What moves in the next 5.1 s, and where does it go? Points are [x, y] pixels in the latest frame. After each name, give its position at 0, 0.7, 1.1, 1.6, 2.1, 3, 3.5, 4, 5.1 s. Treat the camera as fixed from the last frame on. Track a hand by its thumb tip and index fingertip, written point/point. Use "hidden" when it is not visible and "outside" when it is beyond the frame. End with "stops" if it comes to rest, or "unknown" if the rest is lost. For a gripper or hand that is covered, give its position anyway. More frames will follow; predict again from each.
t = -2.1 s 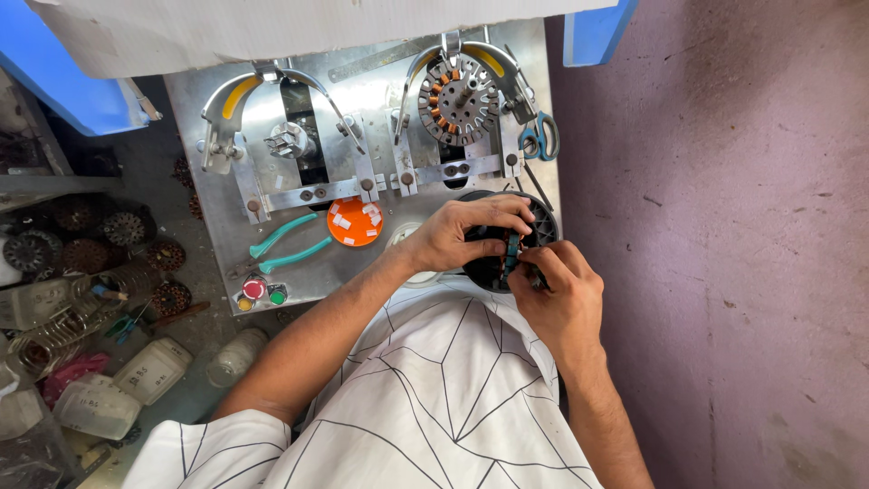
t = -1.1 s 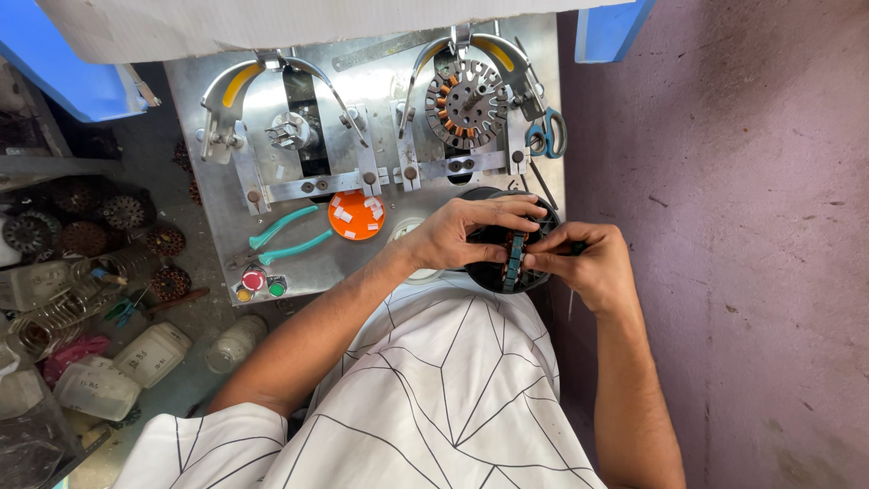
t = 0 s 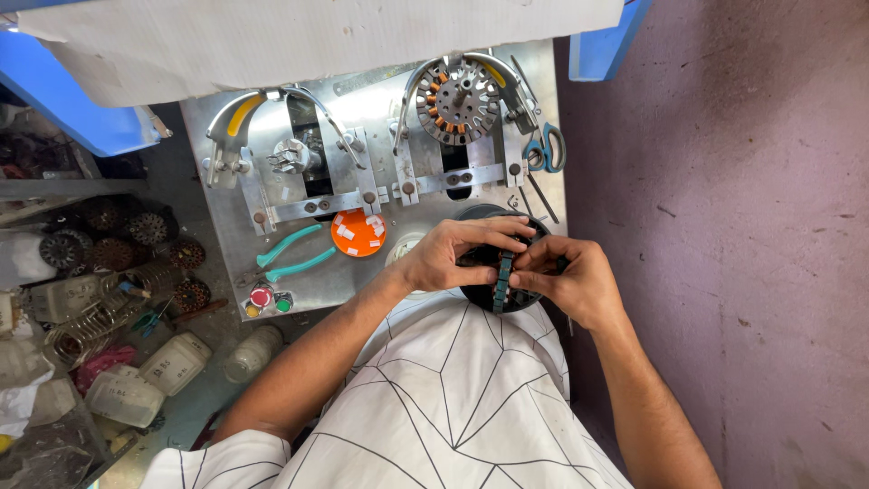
green-handled screwdriver: [563, 272] [599, 272] [573, 301] [544, 319] [551, 270] [538, 320] [646, 300] [624, 302] [636, 311]
left hand: [492, 281]/[520, 251] [497, 318]/[519, 217] [502, 313]/[518, 221] [493, 279]/[518, 246] [493, 270]/[516, 244] [498, 268]/[514, 237] [343, 244]/[334, 235] [354, 238]/[347, 226] [437, 208]/[437, 200]
right hand: [512, 280]/[519, 266] [610, 274]/[631, 255] [551, 290]/[611, 303] [524, 299]/[564, 339] [534, 265]/[587, 243] [520, 295]/[527, 304] [620, 291]/[681, 295] [600, 292]/[658, 294] [622, 273]/[623, 272]

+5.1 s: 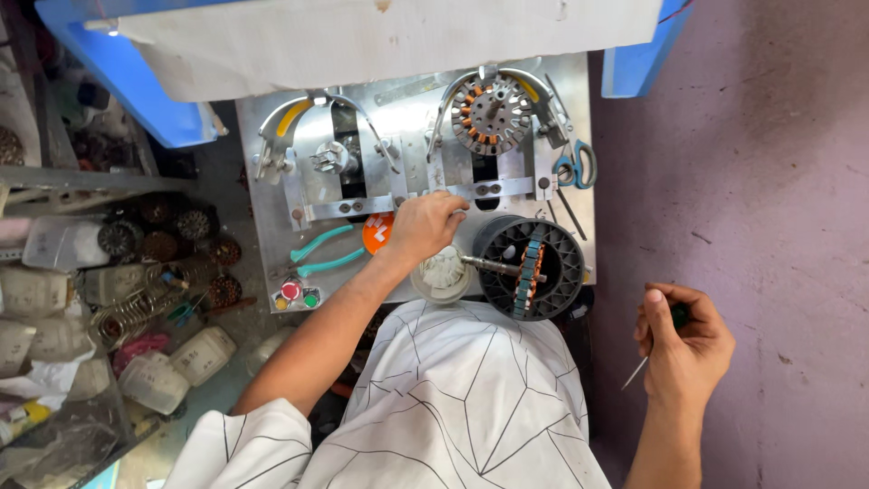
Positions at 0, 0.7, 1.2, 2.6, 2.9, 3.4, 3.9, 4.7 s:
teal stator with copper windings and shaft: [530, 272] [530, 272] [530, 272] [539, 280] [537, 285] [537, 286] stops
green-handled screwdriver: [665, 331] [653, 335] [616, 352] [579, 322] [573, 323] [568, 318] [595, 305] [592, 293]
small white insulation piece: hidden hidden [425, 248] [551, 286] [549, 285] hidden hidden hidden
left hand: [465, 216]/[465, 208] [386, 243]/[379, 233] [418, 251]/[420, 243] [522, 278]/[557, 248] [533, 287]/[555, 260] [531, 282]/[553, 265] [532, 288]/[555, 265] [524, 297]/[552, 262]
right hand: [652, 291]/[654, 290] [635, 297]/[637, 300] [572, 327]/[579, 310] [555, 294]/[563, 288] [551, 293]/[557, 291] [550, 296]/[553, 287] [549, 300]/[553, 286] [546, 293]/[556, 283]

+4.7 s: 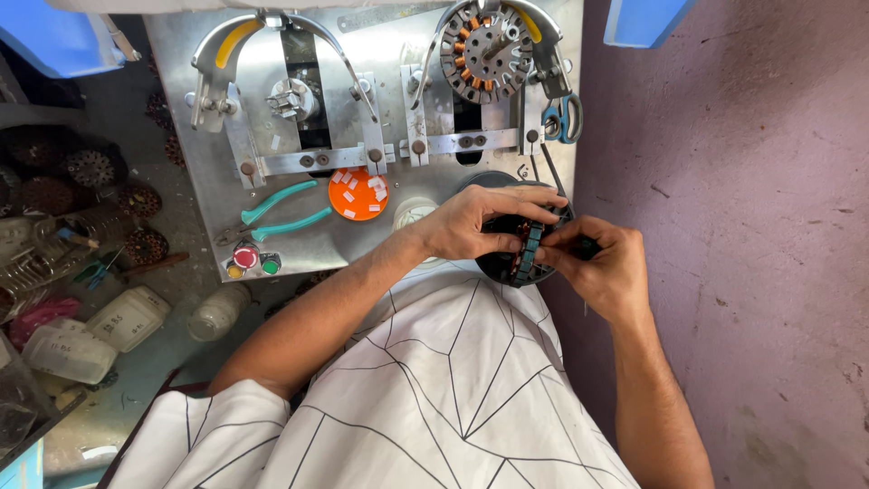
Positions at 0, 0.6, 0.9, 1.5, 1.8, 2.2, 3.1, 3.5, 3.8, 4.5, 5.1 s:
teal stator with copper windings and shaft: [528, 250] [526, 254] [527, 248] [555, 245] [559, 254] [560, 262] [567, 258] [576, 250] [565, 234] stops
green-handled screwdriver: [585, 251] [585, 259] [574, 256] [597, 301] [567, 306] [581, 298] [607, 261] [584, 264] [676, 268] [573, 299] [576, 293]
small white insulation piece: hidden hidden hidden hidden hidden hidden hidden hidden hidden [519, 264] [546, 260]
left hand: [519, 255]/[553, 220] [514, 252]/[543, 219] [513, 243]/[543, 213] [524, 271]/[568, 210] [521, 253]/[561, 222] [523, 255]/[554, 230] [525, 247]/[554, 226] [529, 236]/[543, 207] [377, 180]/[370, 174] [503, 267]/[509, 250] [522, 261]/[529, 247]
right hand: [538, 250]/[549, 240] [534, 254]/[545, 241] [540, 246]/[546, 232] [573, 284]/[646, 309] [551, 283]/[590, 318] [563, 281]/[614, 314] [581, 252]/[642, 262] [567, 257]/[604, 263] [644, 257]/[716, 274] [525, 283]/[543, 263] [555, 265]/[567, 254]

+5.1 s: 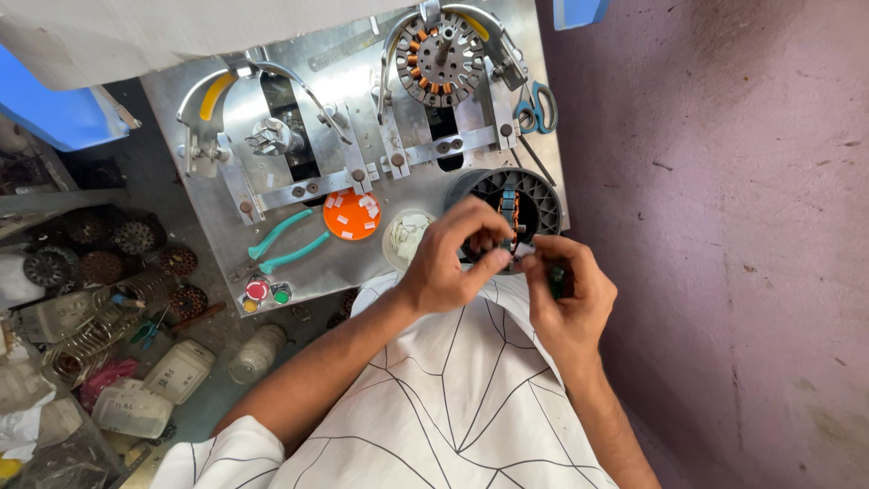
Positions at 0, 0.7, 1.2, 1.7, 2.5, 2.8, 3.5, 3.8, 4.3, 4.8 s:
teal stator with copper windings and shaft: [509, 219] [507, 236] [502, 238] [495, 246] [510, 232] [512, 230] [506, 236] [509, 235] [512, 225] [512, 225]
green-handled screwdriver: [558, 278] [547, 264] [571, 241] [566, 234] [589, 251] [563, 273] [580, 222] [569, 204] [579, 249] [594, 320]
left hand: [500, 255]/[503, 240] [501, 238]/[522, 207] [503, 242]/[524, 209] [498, 252]/[521, 214] [511, 279]/[531, 188] [499, 236]/[522, 196] [502, 234]/[522, 201] [504, 235]/[522, 201] [369, 212]/[363, 205] [348, 228]/[346, 219]
right hand: [534, 254]/[541, 241] [521, 243]/[526, 237] [525, 245]/[526, 228] [518, 245]/[527, 235] [568, 245]/[640, 235] [540, 260]/[594, 280] [560, 223]/[628, 186] [547, 220]/[594, 161] [605, 310]/[679, 299] [565, 310]/[610, 258]

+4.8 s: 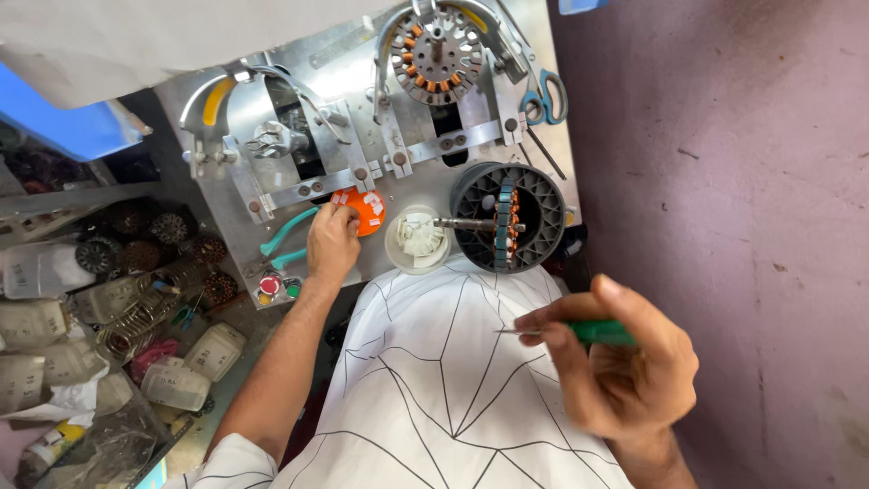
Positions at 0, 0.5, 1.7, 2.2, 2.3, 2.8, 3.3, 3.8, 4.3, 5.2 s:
green-handled screwdriver: [581, 331] [592, 305] [545, 300] [552, 270] [557, 278] [552, 278] [540, 283] [562, 245] [569, 223] [585, 254]
small white insulation piece: hidden hidden [507, 279] [516, 236] [519, 241] [516, 241] [512, 240] hidden hidden hidden
left hand: [356, 222]/[353, 214] [357, 218]/[350, 214] [499, 281]/[498, 275] [514, 289]/[523, 182] [525, 278]/[520, 183] [512, 275]/[527, 198] [499, 248]/[516, 215] [498, 241]/[514, 211] [497, 253]/[513, 212] [507, 277]/[513, 180]
right hand: [553, 318]/[596, 267] [582, 285]/[624, 236] [520, 279]/[521, 272] [524, 242]/[530, 235] [526, 247]/[532, 241] [522, 247]/[531, 244] [517, 247]/[520, 242] [520, 250]/[526, 233] [523, 242]/[531, 227] [562, 250]/[634, 237]

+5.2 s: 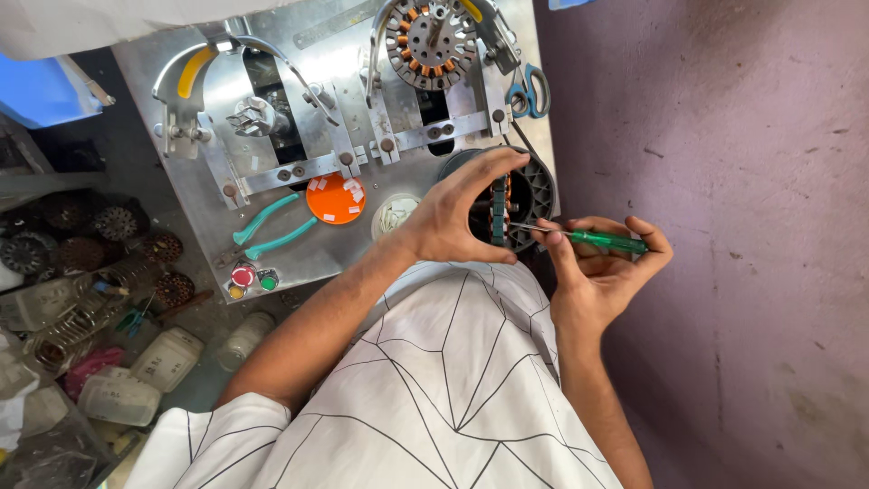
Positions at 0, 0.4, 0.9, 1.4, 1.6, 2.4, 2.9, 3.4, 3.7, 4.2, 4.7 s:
teal stator with copper windings and shaft: [501, 209] [501, 215] [503, 219] [503, 222] [509, 220] [508, 214] [509, 218] [503, 215] [499, 214] [509, 219] [508, 227]
green-handled screwdriver: [581, 236] [583, 218] [560, 238] [564, 241] [570, 236] [555, 246] [548, 200] [601, 220] [580, 239] [579, 251] [560, 261]
left hand: [506, 258]/[521, 163] [492, 221]/[518, 183] [497, 215]/[516, 190] [493, 220]/[519, 188] [502, 223]/[523, 187] [502, 222]/[523, 179] [500, 219]/[520, 178] [509, 261]/[517, 157] [511, 261]/[514, 152] [503, 257]/[531, 183] [499, 230]/[524, 199]
right hand: [561, 232]/[626, 221] [562, 216]/[640, 191] [542, 226]/[600, 235] [548, 234]/[601, 236] [552, 228]/[606, 226] [494, 237]/[519, 220] [523, 216]/[525, 201] [581, 204]/[601, 188] [560, 228]/[589, 204] [557, 237]/[632, 247] [540, 245]/[582, 270]

